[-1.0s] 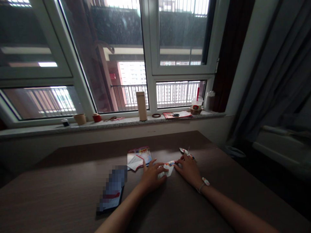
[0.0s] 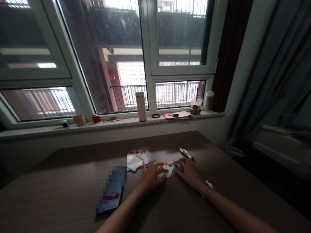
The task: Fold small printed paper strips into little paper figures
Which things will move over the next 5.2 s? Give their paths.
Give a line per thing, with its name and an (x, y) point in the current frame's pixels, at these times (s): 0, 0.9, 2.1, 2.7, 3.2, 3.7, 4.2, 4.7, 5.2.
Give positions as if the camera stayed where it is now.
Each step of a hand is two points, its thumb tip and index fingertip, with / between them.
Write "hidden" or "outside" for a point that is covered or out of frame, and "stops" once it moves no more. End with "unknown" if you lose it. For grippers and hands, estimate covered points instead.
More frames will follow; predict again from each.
left hand: (165, 178)/(168, 172) (165, 178)/(167, 172) (164, 177)/(166, 170) (162, 170)/(163, 171) (165, 176)/(165, 170) (163, 169)/(165, 169) (159, 171)/(162, 162) (161, 172)/(164, 169) (163, 174)/(165, 170)

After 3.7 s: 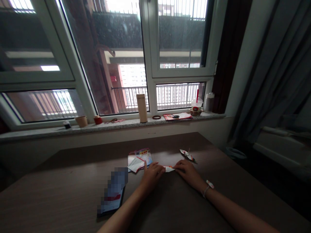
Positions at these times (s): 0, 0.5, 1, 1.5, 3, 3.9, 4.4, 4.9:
left hand: (164, 170)/(166, 170) (160, 172)/(163, 163) (162, 174)/(165, 170) (164, 175)/(166, 171) (165, 177)/(166, 171) (167, 180)/(169, 174) (168, 181)/(170, 173) (168, 178)/(169, 171)
right hand: (176, 169)/(172, 169) (179, 166)/(176, 162) (178, 169)/(174, 169) (177, 169)/(174, 170) (175, 173)/(172, 170) (175, 169)/(175, 167) (176, 168)/(173, 166) (175, 170)/(171, 168)

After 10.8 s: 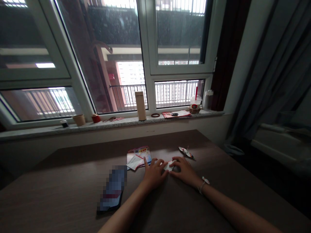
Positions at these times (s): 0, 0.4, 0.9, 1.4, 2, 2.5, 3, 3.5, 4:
right hand: (171, 171)/(170, 167) (172, 170)/(171, 167) (171, 171)/(170, 166) (171, 171)/(169, 165) (171, 170)/(169, 164) (175, 167)/(172, 166) (174, 170)/(172, 170) (175, 170)/(173, 169) (178, 165)/(176, 164)

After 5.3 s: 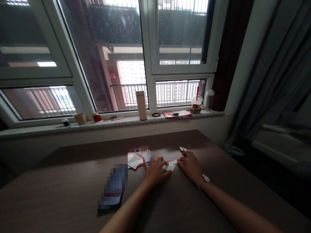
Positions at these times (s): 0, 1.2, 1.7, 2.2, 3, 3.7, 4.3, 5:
right hand: (179, 159)/(179, 161) (177, 164)/(179, 162) (175, 169)/(179, 162) (173, 173)/(178, 161) (175, 168)/(179, 162) (177, 166)/(175, 163) (178, 162)/(177, 160) (180, 161)/(178, 160)

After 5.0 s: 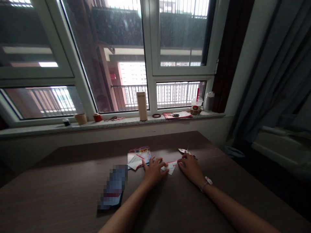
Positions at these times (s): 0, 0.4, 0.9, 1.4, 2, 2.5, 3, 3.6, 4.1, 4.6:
folded printed paper with red edge: (171, 167) (171, 167) (171, 167) (171, 167) (171, 167) (171, 167) (171, 167) (171, 168) (171, 169) (173, 161)
right hand: (180, 162)/(178, 162) (177, 162)/(178, 163) (174, 170)/(178, 164) (174, 171)/(177, 163) (176, 169)/(175, 167) (176, 167)/(178, 162) (176, 168)/(178, 161) (176, 166)/(174, 159) (174, 167)/(170, 164) (176, 162)/(178, 165)

